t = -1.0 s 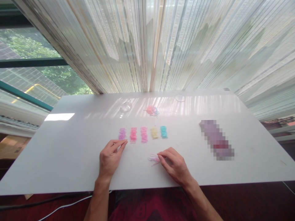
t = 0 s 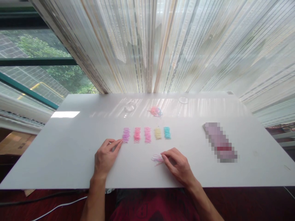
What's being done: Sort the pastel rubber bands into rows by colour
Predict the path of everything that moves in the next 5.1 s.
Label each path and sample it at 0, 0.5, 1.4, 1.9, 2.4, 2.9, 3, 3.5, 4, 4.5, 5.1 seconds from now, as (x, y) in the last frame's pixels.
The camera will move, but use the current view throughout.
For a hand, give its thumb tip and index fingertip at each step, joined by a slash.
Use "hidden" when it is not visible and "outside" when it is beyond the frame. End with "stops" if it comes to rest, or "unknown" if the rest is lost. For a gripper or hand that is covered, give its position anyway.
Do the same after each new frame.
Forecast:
left hand: (121, 141)/(121, 140) (121, 141)/(121, 140) (156, 164)/(157, 153) (153, 160)/(156, 158) (154, 161)/(157, 160) (153, 160)/(156, 160) (152, 160)/(155, 160) (152, 159)/(154, 160) (158, 162)/(160, 158) (155, 156)/(157, 149) (155, 154)/(157, 154)
right hand: (164, 156)/(161, 157) (164, 155)/(161, 157) (165, 163)/(163, 159) (163, 162)/(161, 161) (162, 162)/(160, 162) (162, 162)/(160, 163) (162, 162)/(160, 162) (161, 161)/(159, 162) (168, 156)/(166, 158) (165, 155)/(163, 156) (162, 154)/(160, 155)

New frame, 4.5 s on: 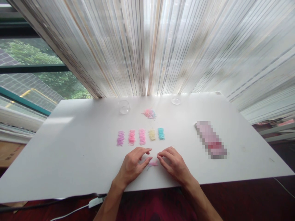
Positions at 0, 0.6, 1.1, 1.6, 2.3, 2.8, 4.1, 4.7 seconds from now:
yellow rubber band: (154, 153) (153, 154) (153, 153) (153, 155) (155, 153) (153, 141) hidden hidden
left hand: (150, 157)/(152, 151) (150, 155)/(152, 155) (149, 155)/(150, 154) (150, 156)/(151, 157) (151, 155)/(153, 155) (149, 144)/(150, 143) (146, 163)/(149, 165) (147, 161)/(150, 162)
right hand: (160, 156)/(157, 157) (156, 155)/(154, 156) (157, 156)/(155, 153) (158, 155)/(156, 157) (159, 153)/(157, 154) (162, 150)/(159, 151) (154, 163)/(151, 160) (155, 160)/(152, 160)

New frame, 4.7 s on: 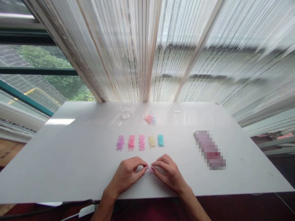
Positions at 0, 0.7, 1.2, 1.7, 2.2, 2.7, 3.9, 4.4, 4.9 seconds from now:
purple rubber band: (149, 165) (137, 152) (135, 150) (119, 148) (118, 150) stops
coral pink rubber band: hidden hidden hidden hidden hidden hidden hidden (150, 166) (140, 155)
left hand: (146, 167)/(148, 169) (133, 152)/(135, 151) (132, 150)/(133, 147) (115, 149)/(116, 147) (115, 150)/(115, 147) (128, 158)/(130, 154) (149, 167)/(151, 168) (147, 167)/(149, 167) (137, 157)/(138, 157)
right hand: (154, 167)/(151, 167) (156, 163)/(153, 164) (157, 163)/(154, 165) (157, 163)/(154, 165) (157, 162)/(154, 164) (157, 162)/(154, 164) (155, 167)/(153, 167) (155, 166)/(154, 168) (156, 165)/(154, 166)

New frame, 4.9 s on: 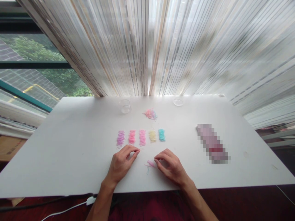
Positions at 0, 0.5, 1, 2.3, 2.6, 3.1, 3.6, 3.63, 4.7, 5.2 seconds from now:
coral pink rubber band: (141, 150) (132, 145) (131, 144) hidden hidden hidden hidden hidden hidden hidden
light pink rubber band: hidden hidden hidden hidden hidden hidden hidden hidden (149, 161) (144, 157)
left hand: (137, 152)/(139, 152) (129, 146)/(130, 145) (128, 145)/(128, 144) (146, 164)/(148, 164) (145, 163)/(146, 165) (145, 163)/(147, 165) (143, 163)/(144, 166) (143, 163)/(145, 166) (145, 162)/(147, 163) (141, 158)/(142, 157)
right hand: (157, 160)/(155, 161) (157, 160)/(155, 163) (157, 160)/(156, 162) (154, 164)/(153, 165) (154, 163)/(153, 164) (154, 162)/(153, 164) (154, 165)/(151, 162) (154, 165)/(151, 161) (155, 161)/(153, 162) (156, 161)/(153, 159)

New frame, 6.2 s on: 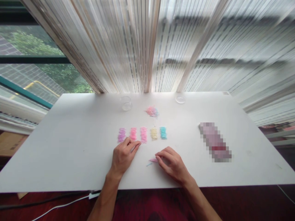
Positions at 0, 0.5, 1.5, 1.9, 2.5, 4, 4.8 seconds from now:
blue rubber band: (149, 165) (149, 165) (149, 165) (149, 165) (150, 164) (156, 153) (164, 140)
left hand: (138, 144)/(140, 143) (139, 142)/(139, 141) (141, 149)/(144, 145) (143, 157)/(144, 155) (147, 164)/(148, 164) (151, 159)/(152, 157) (152, 161)/(153, 157)
right hand: (158, 156)/(156, 158) (158, 157)/(155, 158) (158, 156)/(155, 158) (158, 156)/(155, 158) (157, 159)/(155, 158) (162, 152)/(160, 153) (168, 141)/(166, 140)

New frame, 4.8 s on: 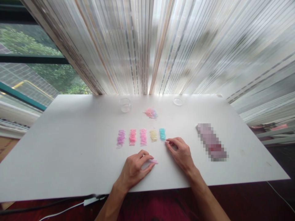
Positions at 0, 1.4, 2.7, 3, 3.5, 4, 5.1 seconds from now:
pink rubber band: hidden hidden hidden hidden hidden (154, 160) (142, 154)
left hand: (153, 162)/(153, 159) (150, 162)/(152, 160) (148, 161)/(150, 162) (148, 161)/(150, 161) (146, 161)/(148, 162) (151, 161)/(153, 158) (138, 154)/(140, 154)
right hand: (167, 142)/(166, 141) (168, 144)/(164, 144) (157, 161)/(154, 160) (157, 160)/(155, 160) (160, 158)/(158, 158) (160, 159)/(157, 158) (159, 161)/(157, 159)

